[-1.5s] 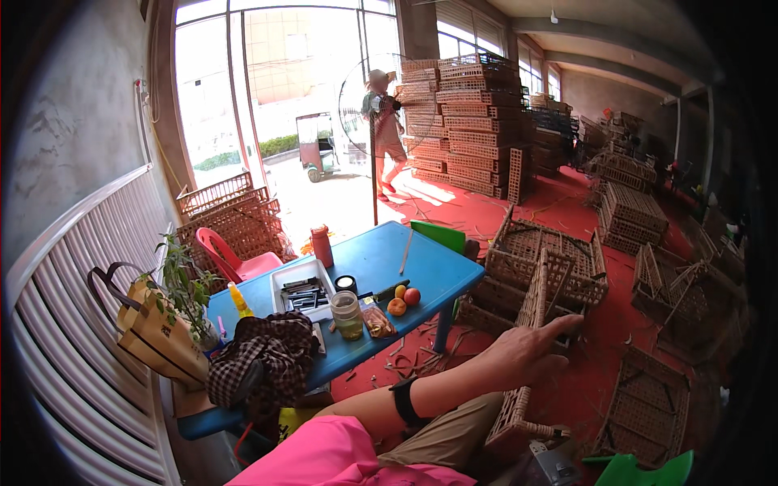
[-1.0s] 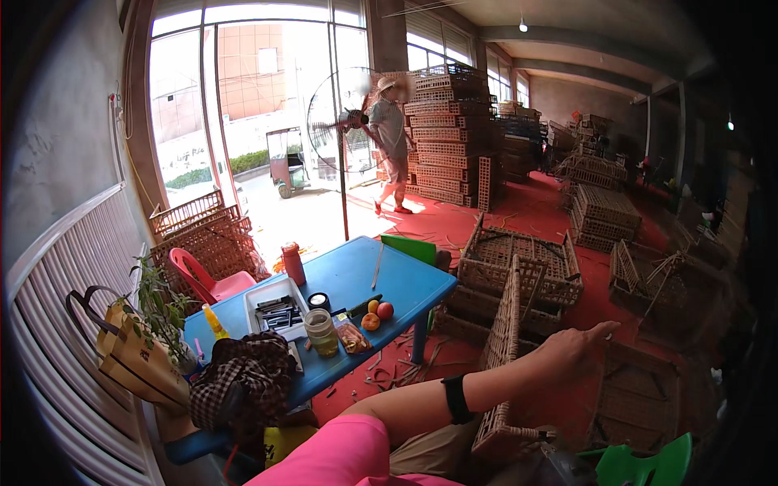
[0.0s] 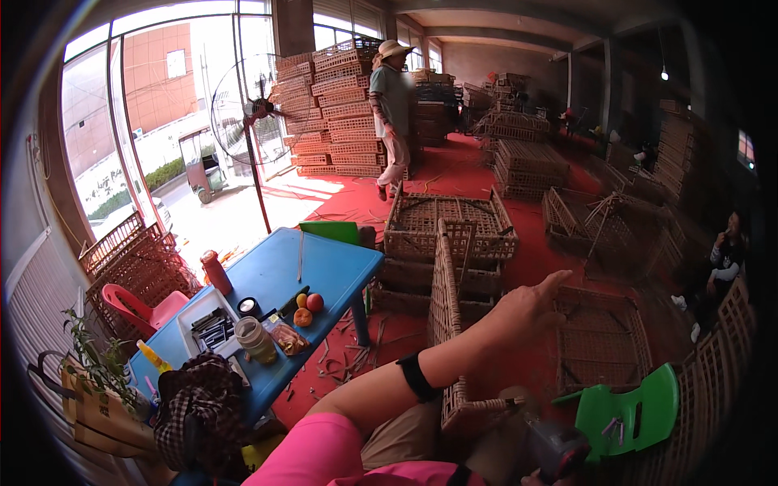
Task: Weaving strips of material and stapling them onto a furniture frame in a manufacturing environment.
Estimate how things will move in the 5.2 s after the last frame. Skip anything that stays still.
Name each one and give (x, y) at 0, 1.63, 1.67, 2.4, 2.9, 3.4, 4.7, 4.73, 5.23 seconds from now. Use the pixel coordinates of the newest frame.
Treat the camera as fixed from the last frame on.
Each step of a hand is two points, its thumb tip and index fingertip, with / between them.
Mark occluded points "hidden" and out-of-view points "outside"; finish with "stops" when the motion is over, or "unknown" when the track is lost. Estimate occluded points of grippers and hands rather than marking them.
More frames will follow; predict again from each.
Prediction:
left hand: (558, 320)/(566, 266) (298, 315)/(262, 220) (295, 317)/(260, 223) (254, 306)/(216, 221) unknown
right hand: (525, 480)/(535, 476) (528, 472)/(539, 467) (528, 472)/(539, 467) (530, 478)/(538, 474) (529, 474)/(546, 462) (524, 476)/(537, 466) (533, 470)/(548, 450) (533, 470)/(549, 451) (537, 471)/(553, 457)

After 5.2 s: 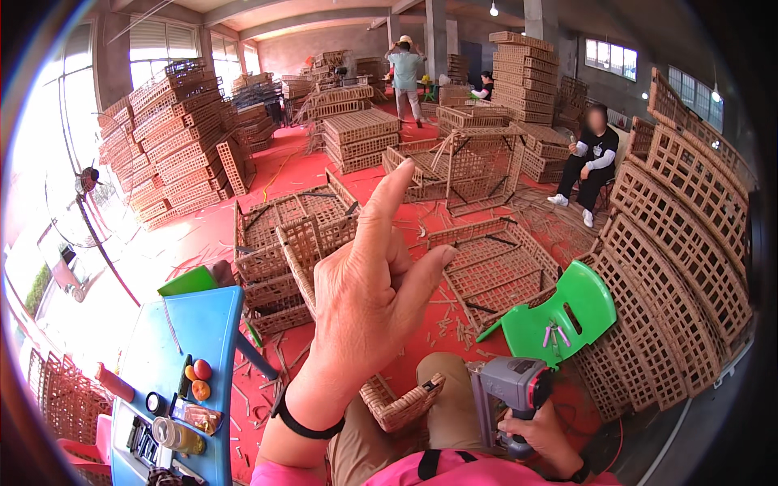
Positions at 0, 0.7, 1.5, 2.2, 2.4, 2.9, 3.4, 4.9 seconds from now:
gray pneumatic staple gun: (512, 392) (510, 396) (521, 404) (510, 389) (498, 398) (469, 408) (453, 411) (436, 390)
woven lattice frame panel: (304, 286) (304, 286) (304, 286) (304, 286) (304, 286) (322, 391) (319, 393) (310, 388)
left hand: (432, 253)/(398, 165) (399, 287)/(375, 224) (520, 326)/(534, 259) (364, 397)/(338, 376) (411, 425)/(356, 396) (407, 412)/(364, 393) (408, 411)/(369, 395) (405, 411)/(371, 395)
right hand: (499, 425)/(506, 405) (499, 429)/(505, 418) (506, 435)/(514, 423) (512, 425)/(509, 397) (500, 440)/(497, 400) (474, 450)/(472, 424) (457, 453)/(456, 422) (450, 423)/(450, 401)

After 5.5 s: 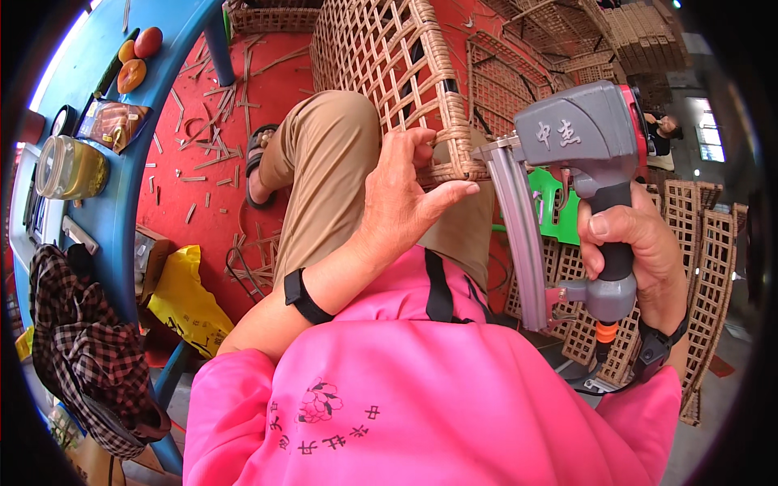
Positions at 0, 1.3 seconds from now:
gray pneumatic staple gun: (581, 170) (565, 171)
woven lattice frame panel: (391, 67) (386, 82)
right hand: (595, 222)/(574, 192) (559, 219)/(552, 210)

